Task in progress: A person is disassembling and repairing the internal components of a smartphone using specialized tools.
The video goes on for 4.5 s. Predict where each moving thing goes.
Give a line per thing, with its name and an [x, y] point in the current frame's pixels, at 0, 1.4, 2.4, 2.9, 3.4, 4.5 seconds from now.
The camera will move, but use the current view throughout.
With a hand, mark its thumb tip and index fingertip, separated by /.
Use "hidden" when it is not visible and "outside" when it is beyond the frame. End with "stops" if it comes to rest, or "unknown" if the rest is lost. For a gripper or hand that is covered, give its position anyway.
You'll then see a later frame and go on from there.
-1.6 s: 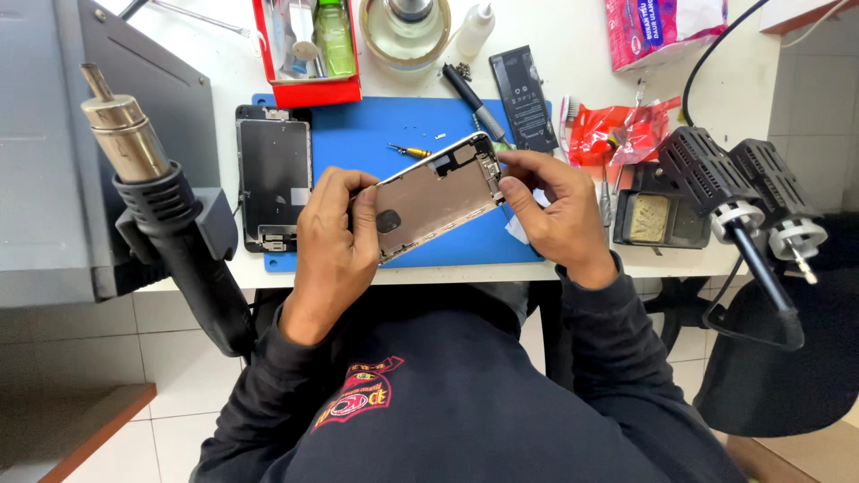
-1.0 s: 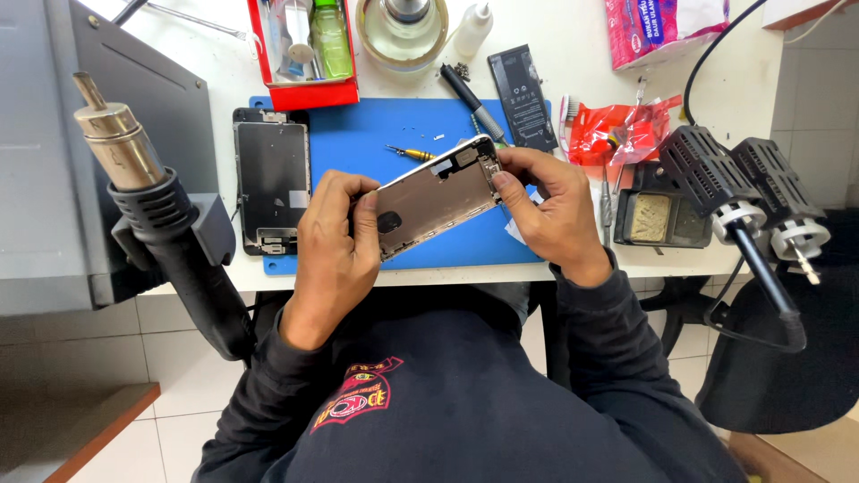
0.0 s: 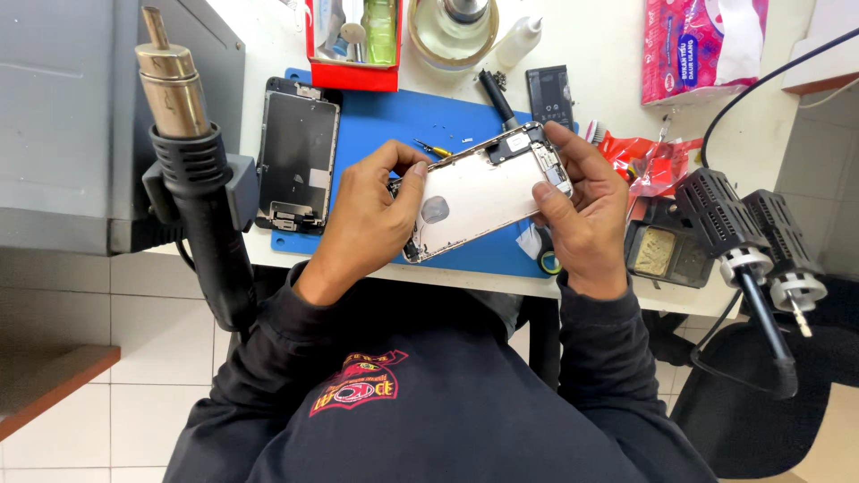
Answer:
silver phone rear housing: [478, 192] [478, 194] [472, 197] [472, 195] [463, 191] [454, 183]
left hand: [415, 167]/[431, 169] [425, 166]/[433, 172] [421, 187]/[421, 191] [424, 188]/[422, 194] [420, 185]/[418, 190] [416, 181]/[412, 188]
right hand: [538, 187]/[551, 128] [546, 186]/[544, 134] [534, 187]/[542, 132] [498, 170]/[536, 115] [474, 160]/[527, 104] [453, 153]/[503, 99]

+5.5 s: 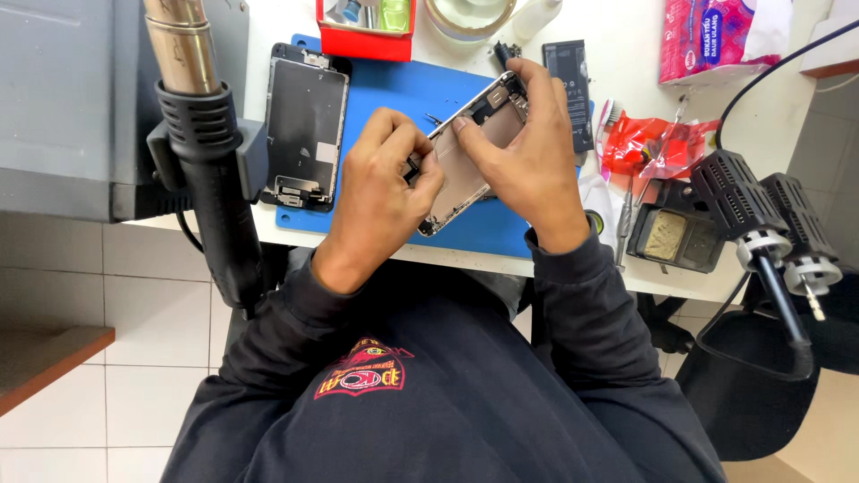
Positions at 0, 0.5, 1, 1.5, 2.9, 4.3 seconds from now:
silver phone rear housing: [464, 156] [458, 154] [454, 149] [464, 160] [479, 203] [468, 202]
green-handled precision knife: hidden hidden [547, 192] [540, 187] [559, 160] [547, 170]
left hand: [426, 156]/[422, 161] [416, 156]/[412, 162] [408, 147]/[403, 153] [418, 155]/[418, 157] [452, 168]/[481, 158] [447, 174]/[469, 157]
right hand: [461, 122]/[507, 65] [465, 130]/[502, 55] [546, 119]/[544, 91] [527, 188]/[537, 173] [515, 168]/[528, 157] [506, 169]/[513, 170]

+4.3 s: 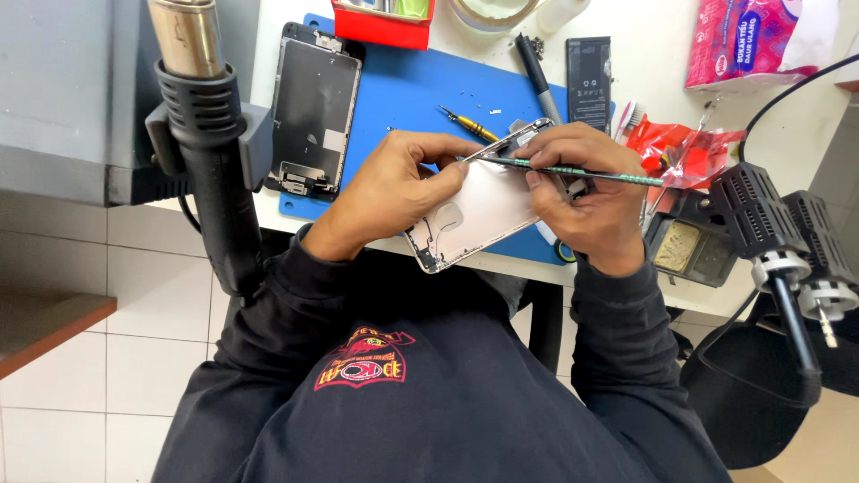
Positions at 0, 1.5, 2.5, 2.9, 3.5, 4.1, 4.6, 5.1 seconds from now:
silver phone rear housing: [483, 197] [483, 197] [484, 202] [483, 203] [499, 207] stops
green-handled precision knife: [569, 170] [549, 161] [547, 151] [542, 152] [561, 153] [566, 152] [569, 151] [566, 161]
left hand: [463, 167]/[486, 150] [463, 166]/[448, 187] [465, 168]/[439, 189] [463, 170]/[438, 191] [472, 177]/[461, 196] [462, 178]/[482, 181] stops
right hand: [526, 167]/[533, 168] [502, 156]/[509, 154] [503, 155]/[506, 151] [499, 157]/[504, 156] [516, 159]/[518, 156] [520, 154]/[524, 152] [526, 151]/[535, 153] [518, 157]/[526, 158]

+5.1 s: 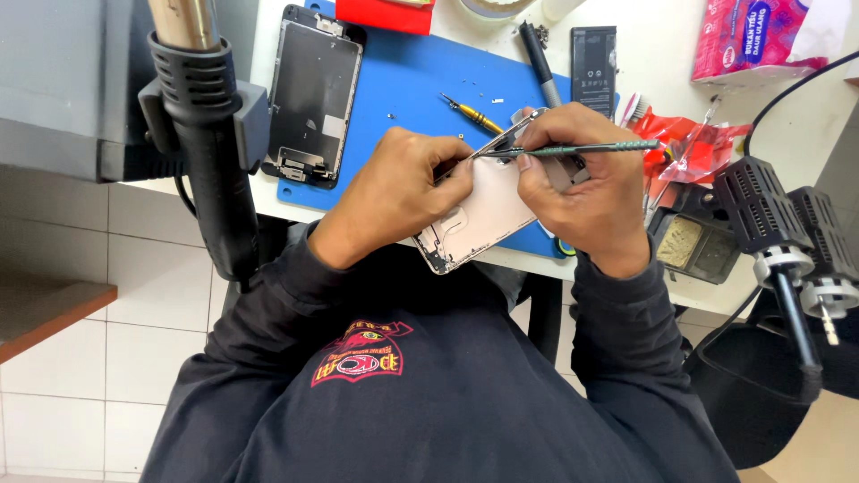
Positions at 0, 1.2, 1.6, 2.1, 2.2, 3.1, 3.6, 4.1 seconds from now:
green-handled precision knife: [566, 150] [563, 149] [564, 149] [559, 146] [559, 146] [585, 138] [601, 148] [603, 153]
left hand: [469, 164]/[476, 168] [473, 165]/[456, 187] [471, 171]/[466, 185] [474, 171]/[450, 183] [475, 171]/[451, 183] [458, 159]/[493, 146] [451, 152]/[490, 136] [453, 163]/[487, 132]
right hand: [518, 146]/[526, 148] [516, 147]/[524, 149] [516, 149]/[525, 152] [513, 146]/[523, 147] [512, 147]/[524, 147] [543, 140]/[551, 141] [553, 144]/[565, 140] [556, 149]/[570, 146]

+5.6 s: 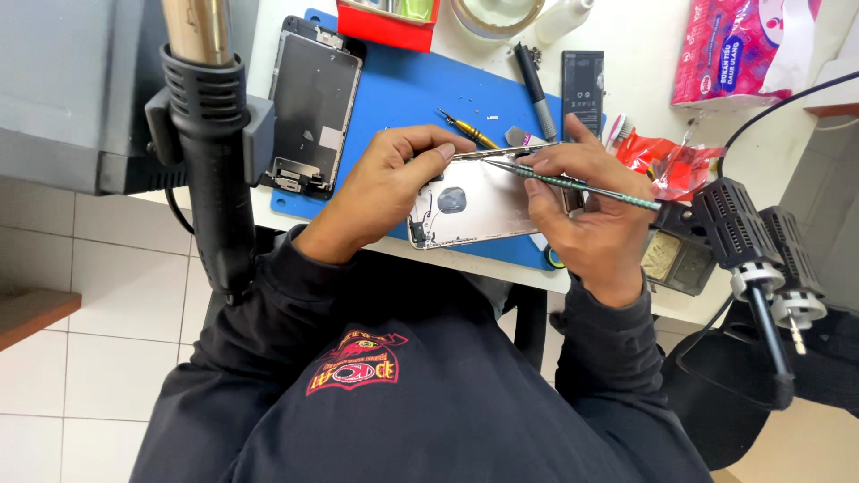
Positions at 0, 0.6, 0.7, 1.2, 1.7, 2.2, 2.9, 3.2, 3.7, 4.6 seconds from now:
green-handled precision knife: [572, 185] [573, 172] [576, 170] [576, 174] [575, 168] [576, 167] [575, 169] [574, 172] [569, 178] [571, 181]
left hand: [451, 154]/[479, 150] [451, 166]/[482, 144] [452, 167]/[482, 142] [449, 166]/[481, 143] [445, 169]/[477, 145] [445, 170]/[477, 146] [448, 162]/[476, 143] [448, 165]/[474, 143] stops

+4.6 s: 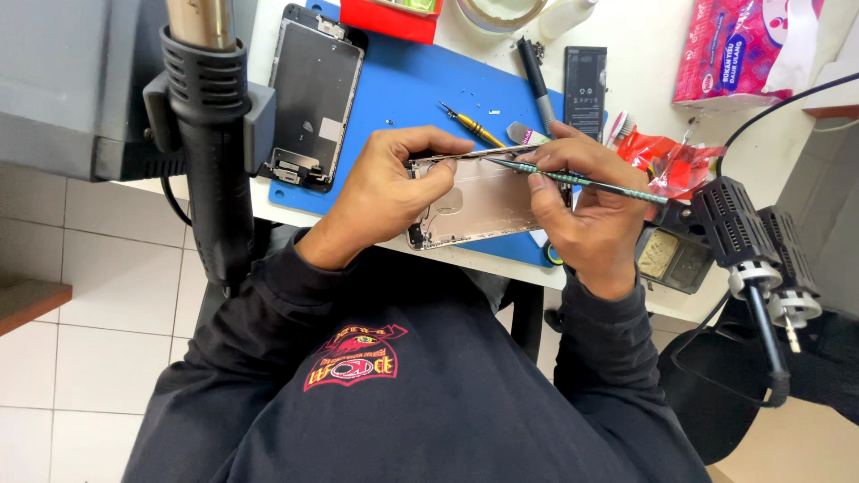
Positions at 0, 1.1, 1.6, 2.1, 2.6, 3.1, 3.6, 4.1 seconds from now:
green-handled precision knife: [574, 180] [567, 184] [534, 221] [516, 218] [518, 220] [518, 220] [516, 221] [512, 225]
right hand: [532, 171]/[541, 170] [522, 174]/[533, 174] [499, 201]/[507, 204] [492, 197]/[495, 198] [494, 200]/[495, 200] stops

